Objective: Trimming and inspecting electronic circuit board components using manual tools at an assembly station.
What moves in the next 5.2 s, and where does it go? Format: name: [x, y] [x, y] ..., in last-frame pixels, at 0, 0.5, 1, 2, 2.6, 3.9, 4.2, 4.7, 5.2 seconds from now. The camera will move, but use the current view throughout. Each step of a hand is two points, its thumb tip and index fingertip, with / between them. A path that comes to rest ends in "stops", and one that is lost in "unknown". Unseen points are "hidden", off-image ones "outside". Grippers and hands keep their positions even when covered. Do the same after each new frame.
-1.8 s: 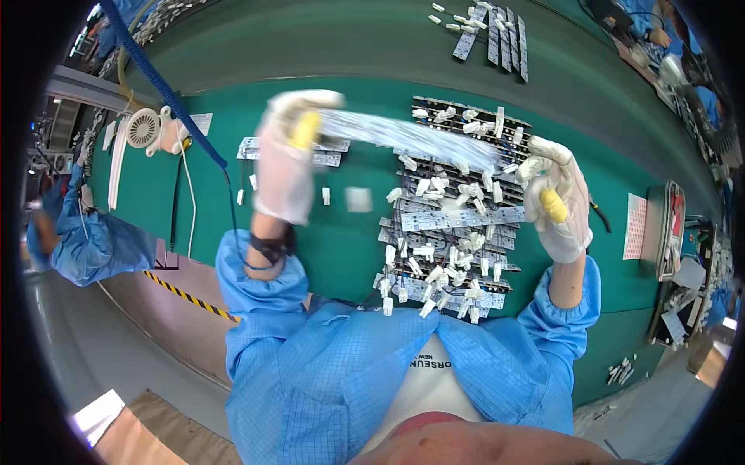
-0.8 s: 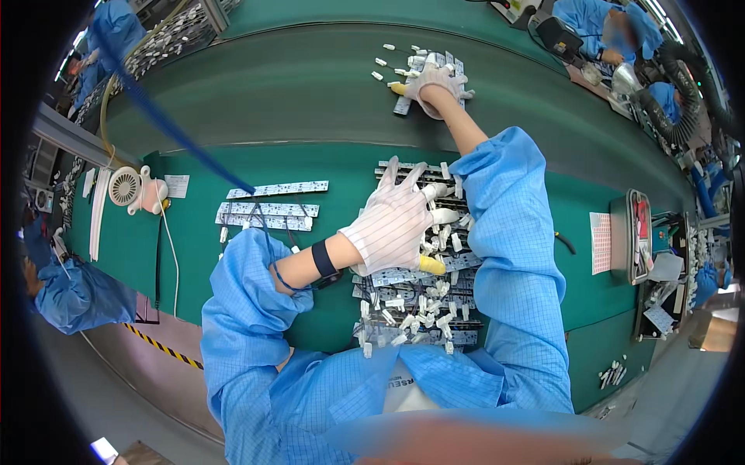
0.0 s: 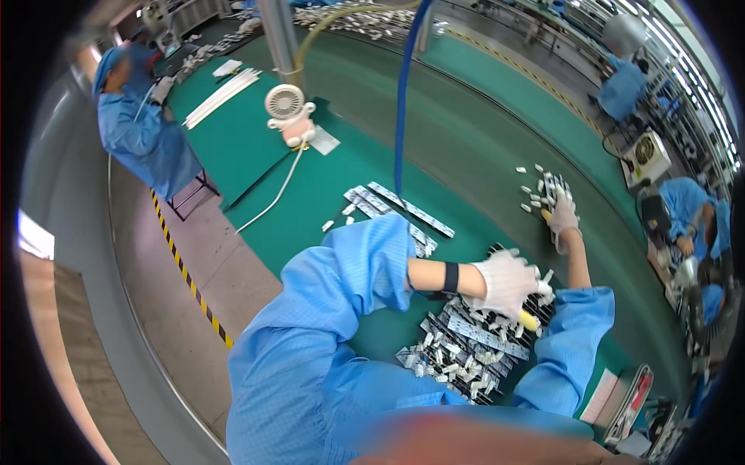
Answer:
bunch of LED circuit boards: [554, 198] [558, 212] [531, 253] [529, 261] [532, 268] stops
left hand: [523, 324]/[547, 291] [533, 275]/[529, 262] [520, 313]/[510, 287] [504, 304]/[501, 290] [496, 312]/[496, 304] [474, 315]/[479, 309] [472, 318]/[475, 309] stops
right hand: [543, 213]/[556, 186] [564, 228]/[562, 202] [534, 283]/[535, 253] [533, 287]/[549, 245] [569, 321]/[585, 285] [561, 299]/[575, 287] [558, 297]/[571, 288] [557, 297]/[566, 288] [556, 297]/[565, 288]

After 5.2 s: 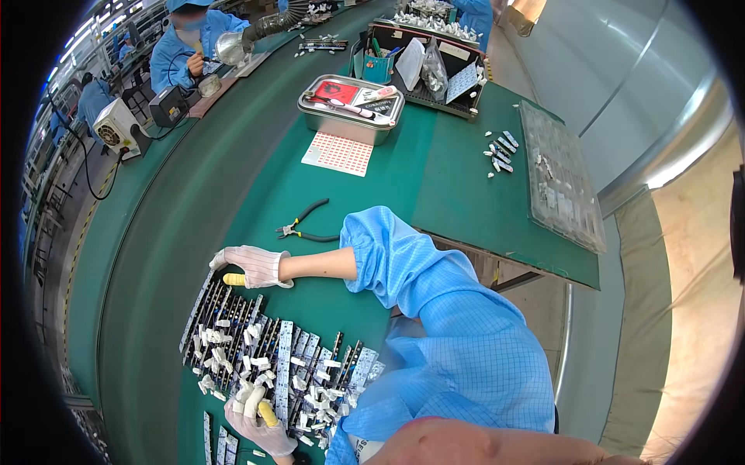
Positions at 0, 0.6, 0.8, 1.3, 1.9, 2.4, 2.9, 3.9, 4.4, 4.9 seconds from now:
right hand: [225, 281]/[215, 268] [225, 283]/[216, 270] [225, 283]/[216, 270] [226, 284]/[217, 271] [225, 285]/[217, 271] [226, 283]/[216, 270] [226, 282]/[218, 269] [235, 268]/[223, 259] [239, 257]/[229, 250] [238, 265]/[220, 262]

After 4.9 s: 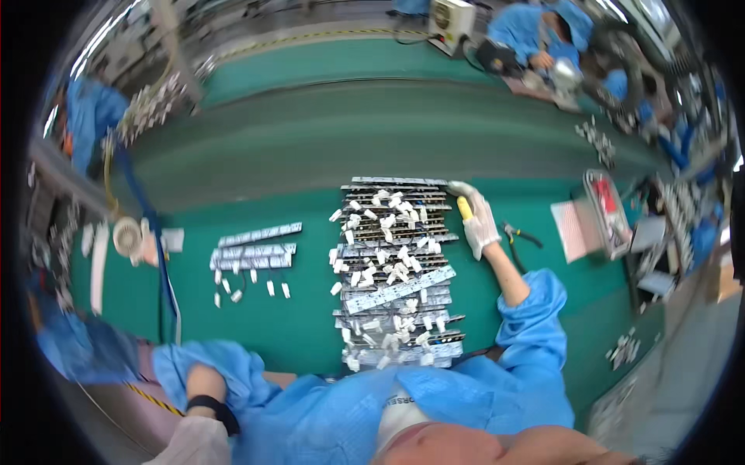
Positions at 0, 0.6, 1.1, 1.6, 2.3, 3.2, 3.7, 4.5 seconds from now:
long LED circuit board with white connectors: [399, 180] [399, 180] [392, 175] [367, 192] [373, 221] [365, 224] [372, 223] [398, 227]
left hand: [137, 416]/[132, 410] [386, 309]/[394, 272] [331, 266]/[343, 243] [264, 228]/[349, 222] [333, 251]/[330, 212] [339, 269]/[334, 226] [325, 261]/[322, 219] [317, 234]/[314, 200]
right hand: [461, 202]/[455, 185] [440, 167]/[442, 149] [425, 177]/[425, 170] [438, 218]/[439, 184] [452, 209]/[445, 201] [468, 208]/[459, 194] [470, 216]/[461, 199] [463, 229]/[451, 203]

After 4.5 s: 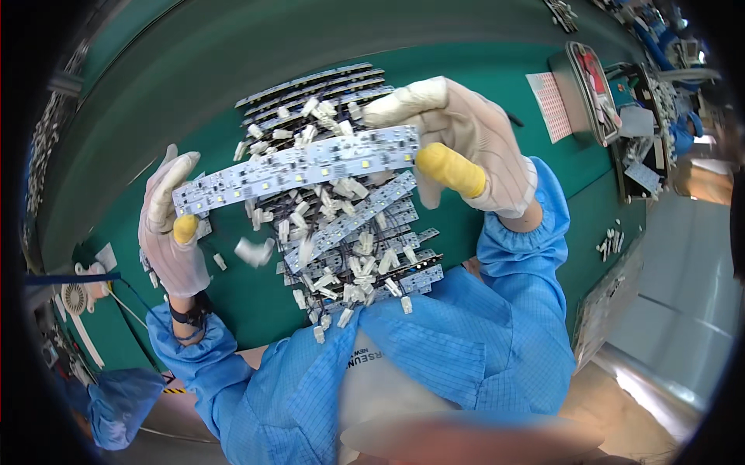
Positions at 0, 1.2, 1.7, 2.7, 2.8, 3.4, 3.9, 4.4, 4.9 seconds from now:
long LED circuit board with white connectors: [297, 167] [246, 176] [254, 174] [271, 172] [276, 156] [294, 156] [238, 175] [151, 209] [151, 209]
left hand: [194, 221]/[189, 157] [188, 228]/[184, 161] [192, 203]/[188, 149] [204, 199]/[215, 184] [214, 205]/[218, 185] [197, 175]/[214, 159] [175, 198]/[195, 161] [133, 217]/[125, 201] [262, 232]/[280, 213]
right hand: [410, 148]/[383, 98] [400, 124]/[382, 92] [408, 142]/[384, 97] [395, 109]/[374, 84] [398, 94]/[382, 68] [389, 124]/[381, 141] [365, 137]/[350, 106] [371, 60]/[367, 38] [370, 57]/[359, 49]

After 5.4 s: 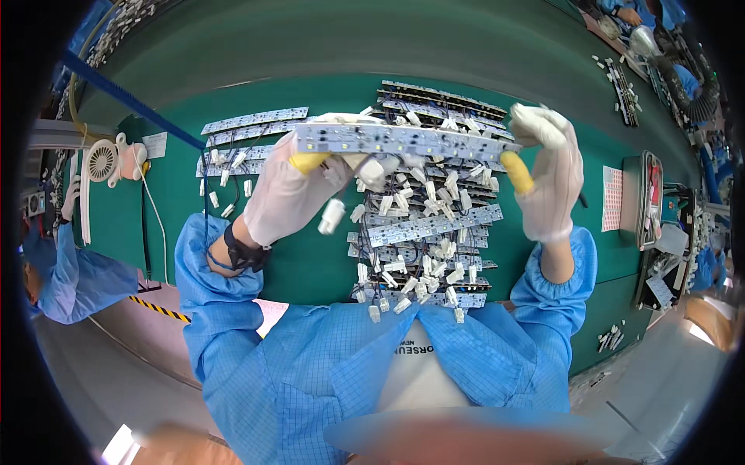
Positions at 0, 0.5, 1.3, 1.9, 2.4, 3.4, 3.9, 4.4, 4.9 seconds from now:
long LED circuit board with white connectors: [405, 141] [427, 138] [434, 150] [437, 156] [433, 148] [421, 141] [432, 142] stops
left hand: [352, 158]/[348, 135] [362, 166]/[372, 130] [340, 188]/[344, 117] [326, 166]/[328, 99] [333, 134]/[332, 89] [331, 170]/[337, 120] [359, 182]/[354, 116] [365, 172]/[361, 112] [358, 173]/[347, 111]
right hand: [500, 149]/[519, 117] [528, 144]/[517, 131] [562, 172]/[539, 126] [554, 176]/[537, 137] [559, 195]/[533, 136] [554, 159]/[515, 128] [555, 157]/[522, 121] [549, 148]/[521, 119] [549, 145]/[526, 120]

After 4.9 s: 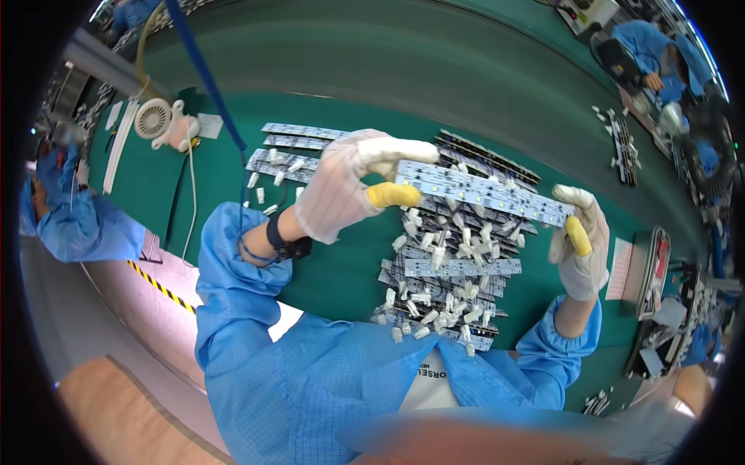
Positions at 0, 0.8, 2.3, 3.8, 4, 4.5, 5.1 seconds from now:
long LED circuit board with white connectors: [485, 193] [502, 201] [486, 186] [492, 183] [480, 179] [473, 180] [480, 180]
left hand: [422, 205]/[423, 150] [410, 163]/[400, 132] [413, 157]/[411, 124] [421, 167]/[427, 152] [418, 170]/[421, 151] [416, 174]/[423, 155] [399, 149]/[405, 141]
right hand: [577, 213]/[561, 189] [584, 246]/[561, 206] [567, 229]/[557, 193] [582, 231]/[553, 203] [588, 212]/[550, 193] [578, 205]/[549, 192] [560, 211]/[547, 202]

